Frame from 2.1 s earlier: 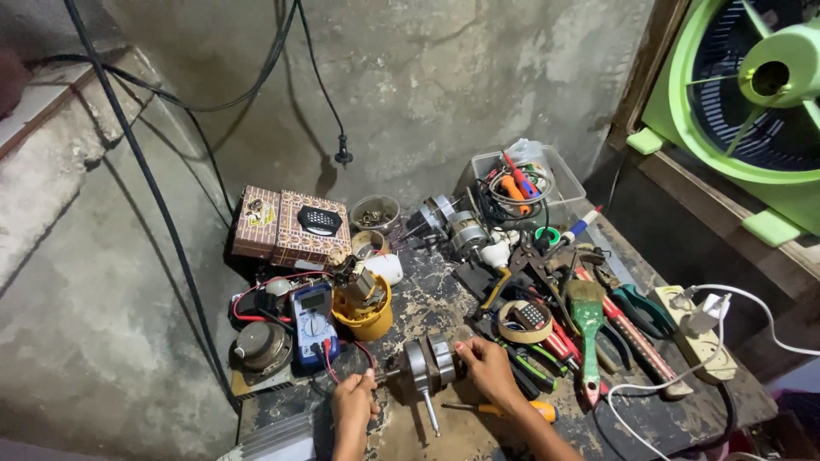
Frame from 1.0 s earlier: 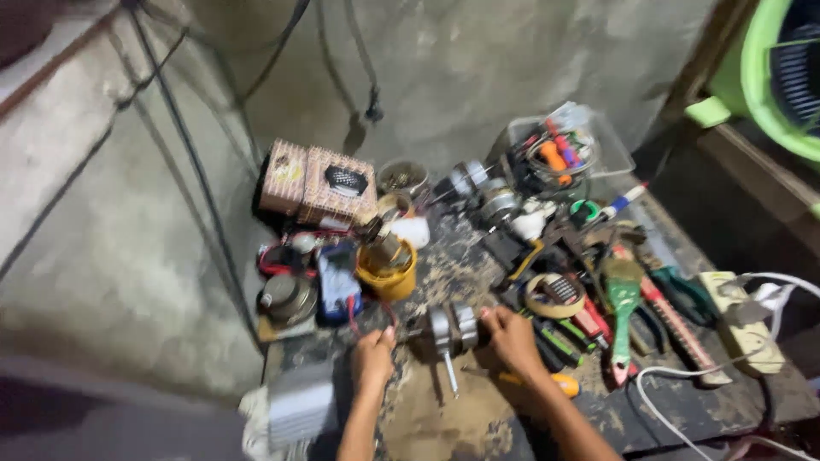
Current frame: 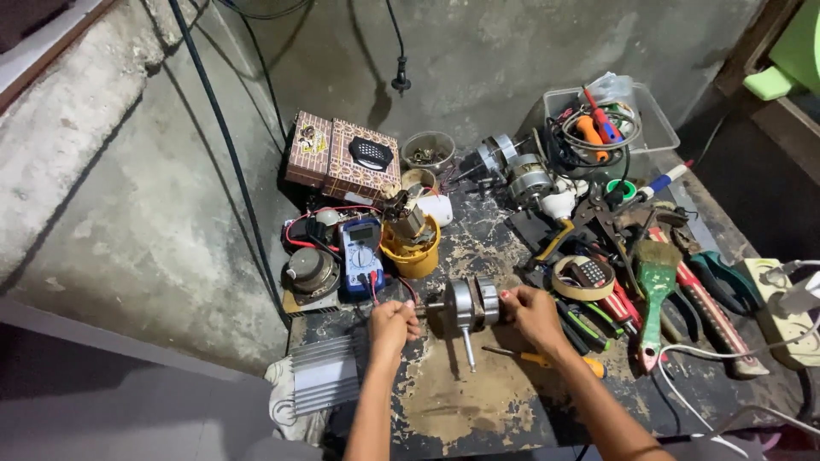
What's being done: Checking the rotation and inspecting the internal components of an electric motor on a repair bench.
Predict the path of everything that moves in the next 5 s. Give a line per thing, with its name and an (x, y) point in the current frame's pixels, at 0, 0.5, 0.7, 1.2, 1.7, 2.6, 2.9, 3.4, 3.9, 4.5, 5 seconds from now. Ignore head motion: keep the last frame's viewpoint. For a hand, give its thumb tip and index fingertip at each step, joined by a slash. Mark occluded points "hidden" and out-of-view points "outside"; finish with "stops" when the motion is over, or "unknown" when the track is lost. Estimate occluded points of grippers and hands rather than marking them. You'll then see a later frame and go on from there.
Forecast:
silver electric motor with shaft: (473, 302) (458, 299) (457, 297) (450, 299) stops
left hand: (408, 305)/(414, 315) (400, 303)/(403, 307) (396, 303)/(402, 314) (392, 307)/(399, 316) (394, 309)/(398, 308) (394, 302)/(401, 316) (397, 302)/(404, 309) (394, 305)/(402, 307) (398, 309)/(402, 303) (395, 303)/(400, 300) (393, 302)/(402, 307)
right hand: (501, 296)/(501, 307) (485, 287)/(486, 295) (485, 283)/(490, 300) (488, 285)/(489, 296) (488, 283)/(482, 267) (486, 278)/(481, 275) (486, 280)/(481, 267) (487, 278)/(481, 281) (486, 276)/(482, 284) (484, 281)/(479, 279) (486, 274)/(489, 290)

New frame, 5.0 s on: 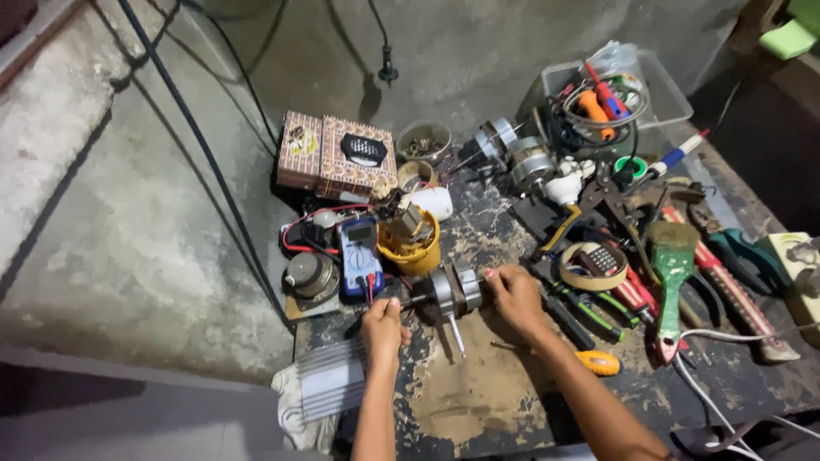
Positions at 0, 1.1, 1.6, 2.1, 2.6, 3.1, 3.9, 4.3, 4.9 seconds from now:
yellow-handled screwdriver: (538, 352) (538, 352) (538, 352) (538, 352) (538, 352) (538, 352) (538, 352) (542, 354) (540, 311)
left hand: (395, 302)/(404, 306) (395, 303)/(404, 307) (394, 302)/(403, 305) (396, 299)/(405, 306) (395, 302)/(404, 315) (438, 309)/(449, 324) (463, 329)/(464, 327) (462, 333)/(467, 333) (459, 331)/(460, 331)
right hand: (489, 269)/(493, 285) (487, 269)/(494, 284) (489, 271)/(491, 280) (488, 271)/(491, 274) (487, 270)/(494, 284) (486, 273)/(490, 282) (490, 280)/(489, 285) (545, 367)/(540, 340) (539, 324)/(540, 306)

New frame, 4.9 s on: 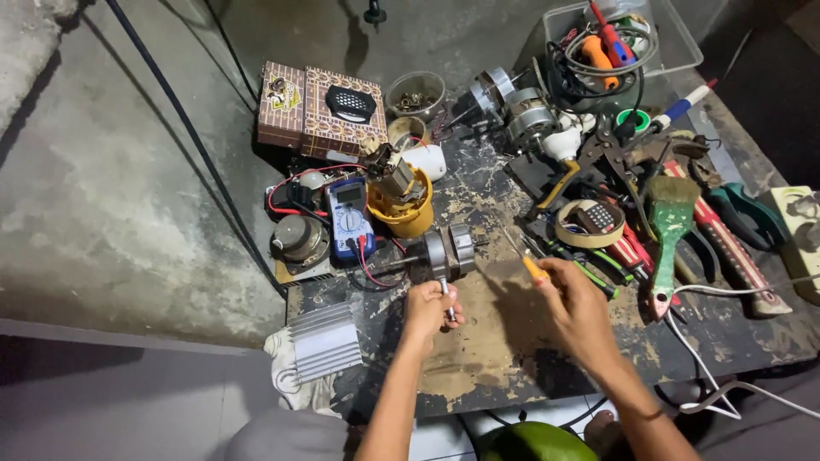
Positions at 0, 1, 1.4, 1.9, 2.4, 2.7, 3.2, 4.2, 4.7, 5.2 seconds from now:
yellow-handled screwdriver: (536, 270) (494, 288) (498, 290) (528, 277) (494, 294) (493, 293) (508, 284) (493, 293) (515, 286) (497, 293)
right hand: (534, 283)/(535, 265) (494, 307)/(493, 282) (499, 309)/(502, 283) (524, 299)/(537, 271) (496, 315)/(500, 289) (491, 323)/(495, 290) (504, 315)/(515, 280) (494, 320)/(498, 287) (518, 310)/(523, 284) (502, 317)/(504, 289)

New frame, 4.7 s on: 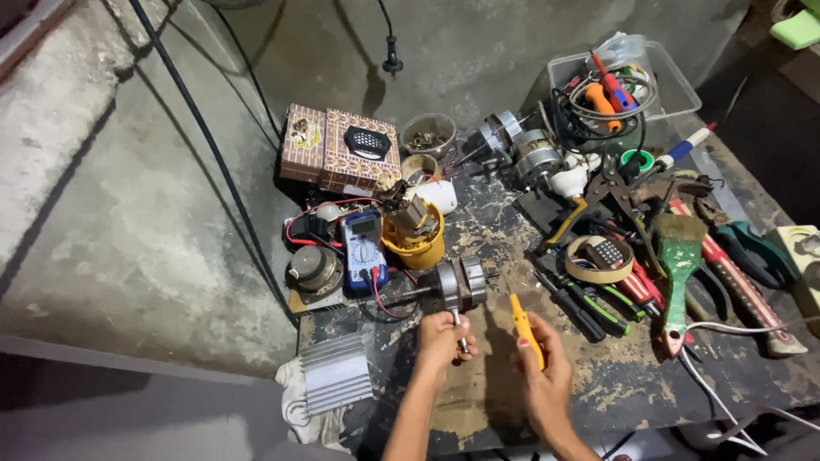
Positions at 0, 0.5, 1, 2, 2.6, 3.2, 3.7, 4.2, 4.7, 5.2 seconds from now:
silver electric motor with shaft: (461, 282) (459, 283) (462, 284) (460, 288) (461, 296) (459, 288) (449, 299) (458, 303) (460, 300) (457, 290)
yellow-handled screwdriver: (521, 319) (503, 326) (519, 319) (534, 318) (530, 328) (543, 322) (522, 327) (524, 336) (522, 329) (516, 335)
left hand: (465, 326)/(470, 326) (465, 326)/(470, 327) (457, 324)/(462, 328) (442, 316)/(426, 277) (477, 313)/(434, 275) (468, 311)/(437, 278) (436, 314)/(422, 281) (440, 317)/(447, 272) (459, 310)/(452, 273) (470, 311)/(442, 272)
right hand: (525, 343)/(529, 317) (508, 350)/(510, 322) (525, 343)/(528, 316) (551, 342)/(545, 319) (559, 347)/(546, 331) (566, 342)/(556, 323) (544, 349)/(533, 328) (558, 351)/(548, 343) (545, 345)/(540, 335) (539, 350)/(533, 339)

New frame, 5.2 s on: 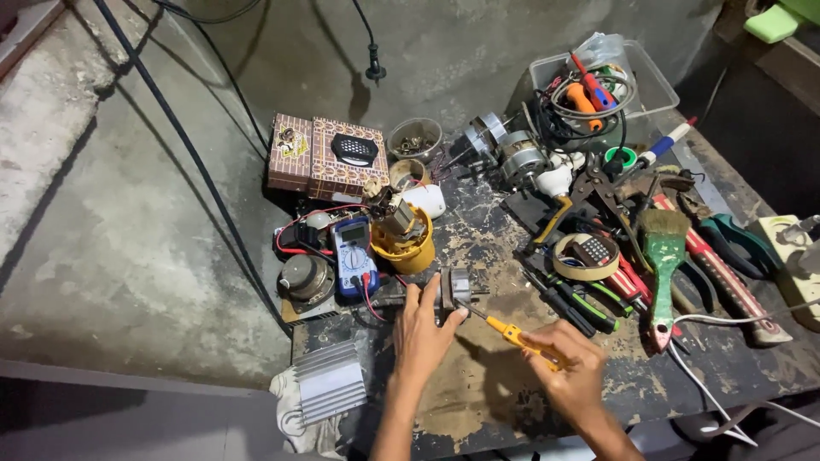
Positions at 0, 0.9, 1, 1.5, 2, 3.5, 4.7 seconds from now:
silver electric motor with shaft: (450, 291) (448, 309) stops
left hand: (463, 310)/(435, 273) (435, 332)/(437, 279) stops

